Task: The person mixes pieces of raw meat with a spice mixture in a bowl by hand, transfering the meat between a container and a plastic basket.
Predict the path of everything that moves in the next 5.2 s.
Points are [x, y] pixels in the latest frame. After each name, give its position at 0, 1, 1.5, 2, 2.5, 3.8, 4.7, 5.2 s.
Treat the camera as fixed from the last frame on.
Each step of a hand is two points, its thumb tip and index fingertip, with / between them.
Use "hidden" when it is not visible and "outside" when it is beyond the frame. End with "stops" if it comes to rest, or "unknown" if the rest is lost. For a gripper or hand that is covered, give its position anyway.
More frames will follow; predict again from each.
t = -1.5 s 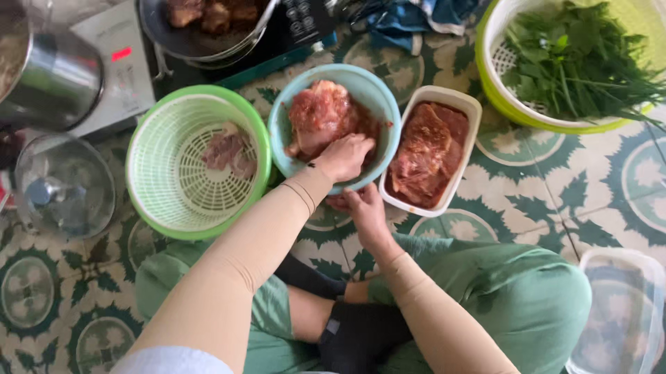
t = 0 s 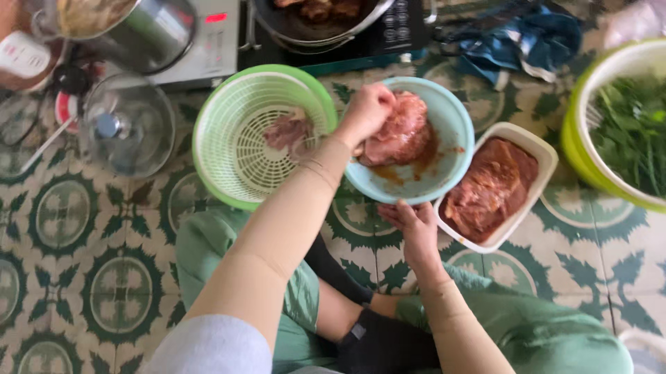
light blue plastic bowl: [408, 140] [410, 139] [407, 136] [407, 136] [407, 136] [405, 142] [404, 147] [398, 150]
small pale pink piece of raw meat: [289, 133] [359, 94] [435, 147] [362, 146] [435, 147] [420, 147] [426, 164] [426, 164]
large pink chunk of raw meat: [398, 129] [420, 126] stops
left hand: [391, 101]/[395, 101] [373, 84]/[376, 82] [444, 145]/[444, 144] [380, 167]/[369, 171] [449, 146]/[448, 150] [426, 158]/[435, 128] [383, 149]/[359, 116] [419, 103]/[417, 107]
right hand: [401, 201]/[396, 199] [409, 200]/[405, 194] [406, 202]/[406, 195] [403, 198]/[401, 193] [401, 194]/[402, 184] [410, 204]/[407, 201] [402, 203]/[401, 197] [402, 203]/[398, 200]

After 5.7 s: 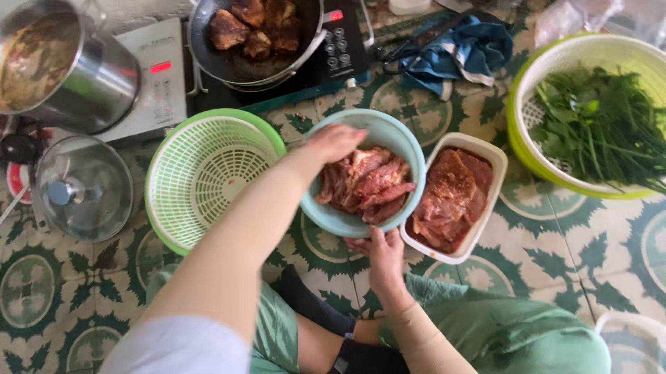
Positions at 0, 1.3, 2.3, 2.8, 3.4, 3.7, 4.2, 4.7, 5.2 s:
light blue plastic bowl: [361, 172] [350, 166] [352, 165] stops
small pale pink piece of raw meat: [381, 187] [381, 187] [381, 187] [381, 187] [385, 184] [380, 172] [369, 207] [369, 208] [386, 194]
large pink chunk of raw meat: [346, 177] [349, 175] [355, 121] [360, 153] [350, 154] [339, 147] [342, 156] [346, 153] [346, 151]
left hand: [365, 129]/[358, 139] [350, 178]/[344, 164] [348, 135]/[331, 104] [359, 179]/[350, 139] [375, 195]/[392, 187] [360, 188]/[383, 168] [375, 197]/[379, 197] [369, 165]/[363, 155] [384, 180]/[386, 172]

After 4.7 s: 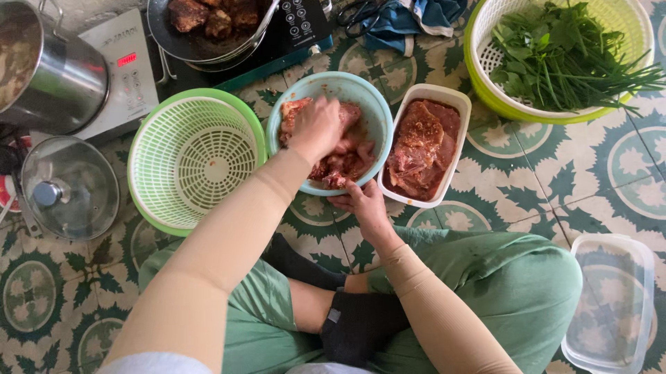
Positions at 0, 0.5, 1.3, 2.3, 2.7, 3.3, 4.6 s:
white rectangular plastic container: [425, 145] [425, 145] [425, 145] [424, 140] [423, 167] [397, 162] [396, 140]
light blue plastic bowl: [330, 133] [331, 132] [322, 144] stops
small pale pink piece of raw meat: [343, 166] [359, 152] [300, 146] [300, 146] [300, 146] hidden hidden
dark red marinated meat slices: [421, 149] [421, 149] [421, 149] [420, 144] [420, 171] [391, 169] [383, 151]
left hand: [338, 125]/[332, 117] [356, 139]/[357, 132] [306, 113]/[308, 111] [325, 164]/[338, 168] [328, 172]/[338, 169] [335, 158]/[336, 138] [307, 115]/[297, 99]
right hand: [349, 180]/[345, 177] [350, 181]/[346, 177] [363, 198]/[359, 192] [446, 163]/[440, 162] [445, 191]/[443, 181] [430, 179]/[432, 162] [420, 163]/[436, 144]

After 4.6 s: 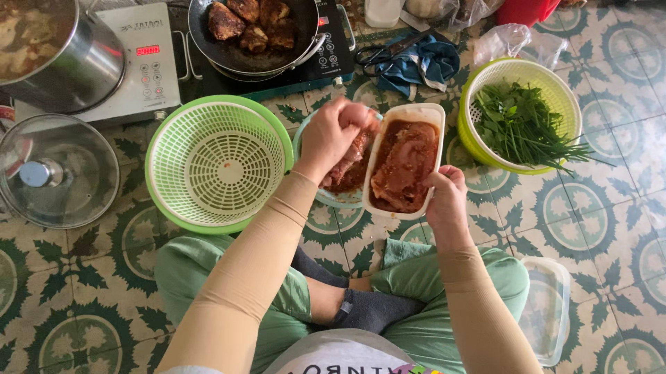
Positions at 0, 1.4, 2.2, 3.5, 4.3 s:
white rectangular plastic container: [405, 161] [371, 137] [387, 128] [346, 124] [348, 101]
dark red marinated meat slices: [402, 166] [345, 147] [335, 151] [314, 167] [314, 167]
left hand: [355, 128]/[348, 115] [341, 136]/[340, 120] [351, 156]/[330, 116] [327, 105]/[328, 79] [349, 166]/[363, 153]
right hand: [427, 178]/[439, 167] [371, 156]/[385, 137] [398, 146]/[420, 127] [366, 149]/[376, 116] [365, 142]/[378, 113]

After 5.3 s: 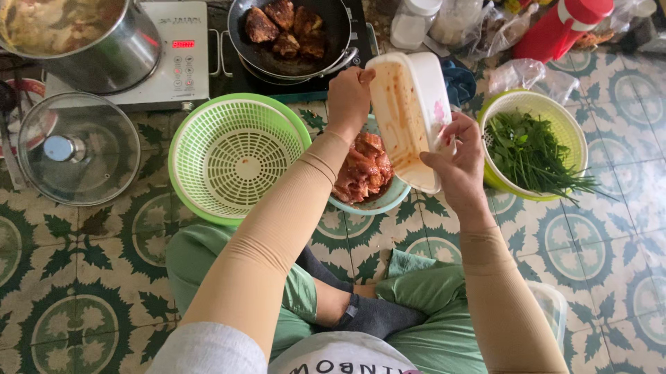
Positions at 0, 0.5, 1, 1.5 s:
white rectangular plastic container: [410, 122] [442, 82] [479, 125] [451, 149]
dark red marinated meat slices: [361, 168] [361, 168] [393, 155] [382, 149]
left hand: [373, 67]/[368, 80] [385, 134]/[384, 141] [389, 154]/[393, 148] [423, 141]/[417, 135]
right hand: [423, 158]/[447, 128] [448, 126]/[482, 111] [501, 156]/[489, 137] [480, 164]/[473, 150]

